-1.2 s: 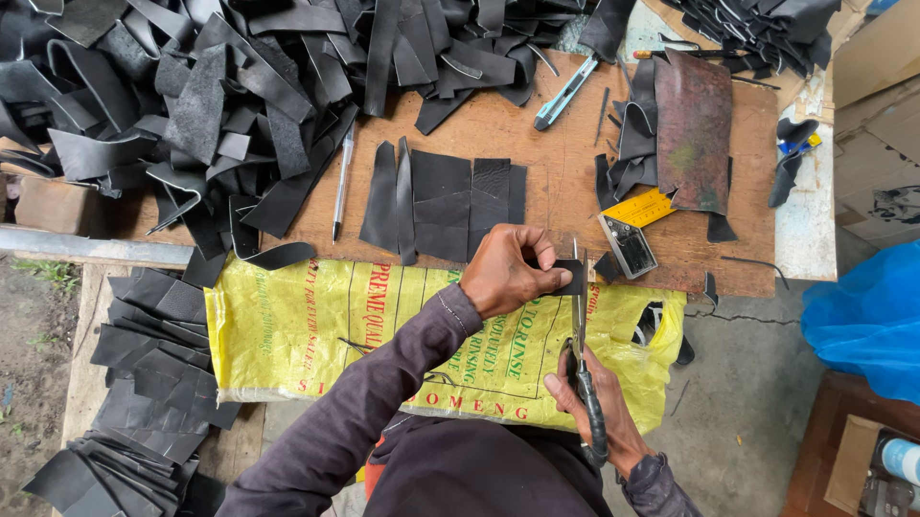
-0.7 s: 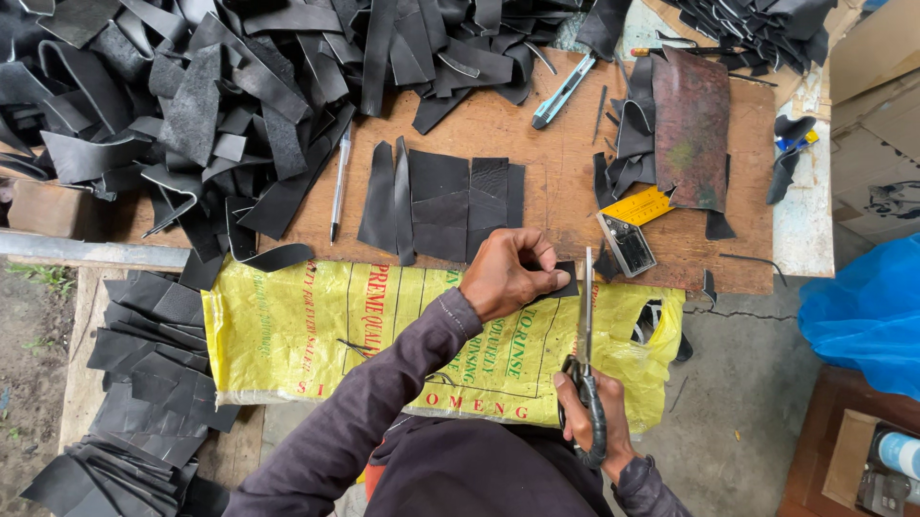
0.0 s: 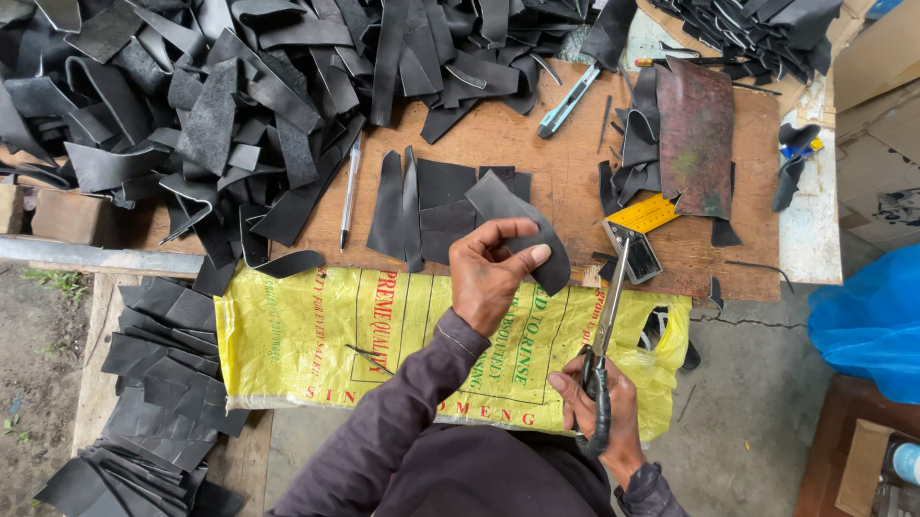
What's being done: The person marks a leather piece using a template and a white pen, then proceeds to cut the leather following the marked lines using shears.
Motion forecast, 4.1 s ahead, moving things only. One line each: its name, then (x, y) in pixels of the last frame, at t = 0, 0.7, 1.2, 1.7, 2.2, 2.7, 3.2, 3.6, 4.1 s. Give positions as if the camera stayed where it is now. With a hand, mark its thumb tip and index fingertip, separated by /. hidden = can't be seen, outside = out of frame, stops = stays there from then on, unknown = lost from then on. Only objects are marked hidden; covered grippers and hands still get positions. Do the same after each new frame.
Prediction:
black-handled metal shears: (599, 349) (576, 329) (581, 333) (740, 298) (747, 288) (732, 273) (710, 252) stops
curved black leather piece: (520, 223) (551, 228) (559, 240) (566, 220) (553, 215) stops
left hand: (546, 247)/(535, 221) (587, 256)/(550, 215) (605, 269)/(572, 229) (569, 244)/(567, 231) (333, 236)/(321, 228) (389, 225)/(385, 197) (407, 269)/(397, 225) (394, 248)/(385, 213) (388, 200)/(385, 164)
right hand: (554, 377)/(563, 377) (546, 345)/(561, 309) (553, 347)/(559, 335) (686, 320)/(717, 336) (708, 288)/(729, 303) (705, 281)/(725, 276) (401, 173)/(395, 152) (415, 174)/(407, 145) (416, 212)/(417, 174)

